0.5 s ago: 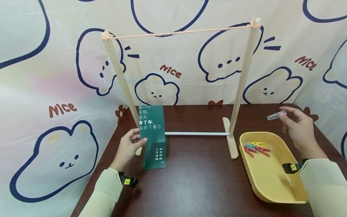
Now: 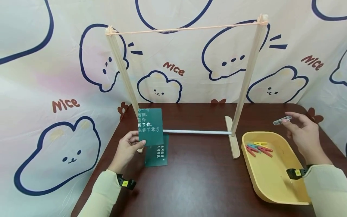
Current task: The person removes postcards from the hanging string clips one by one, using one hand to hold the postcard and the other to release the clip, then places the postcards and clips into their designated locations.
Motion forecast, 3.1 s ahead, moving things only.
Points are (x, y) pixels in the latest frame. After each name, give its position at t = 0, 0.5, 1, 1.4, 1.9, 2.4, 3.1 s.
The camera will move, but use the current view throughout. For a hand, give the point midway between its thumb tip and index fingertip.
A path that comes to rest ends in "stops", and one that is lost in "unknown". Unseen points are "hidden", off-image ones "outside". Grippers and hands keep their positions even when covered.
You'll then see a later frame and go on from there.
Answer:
green postcard with silver writing: (151, 127) (148, 132) (154, 142) (156, 144) (156, 146) (157, 148) (158, 149)
gray clothespin: (282, 121) (281, 125) (278, 127) (276, 128) (273, 132) (271, 141) (270, 145)
left hand: (140, 137) (138, 143) (143, 151) (144, 154) stops
right hand: (280, 116) (278, 122) (276, 124) (274, 126) (268, 130) (266, 141) (267, 142)

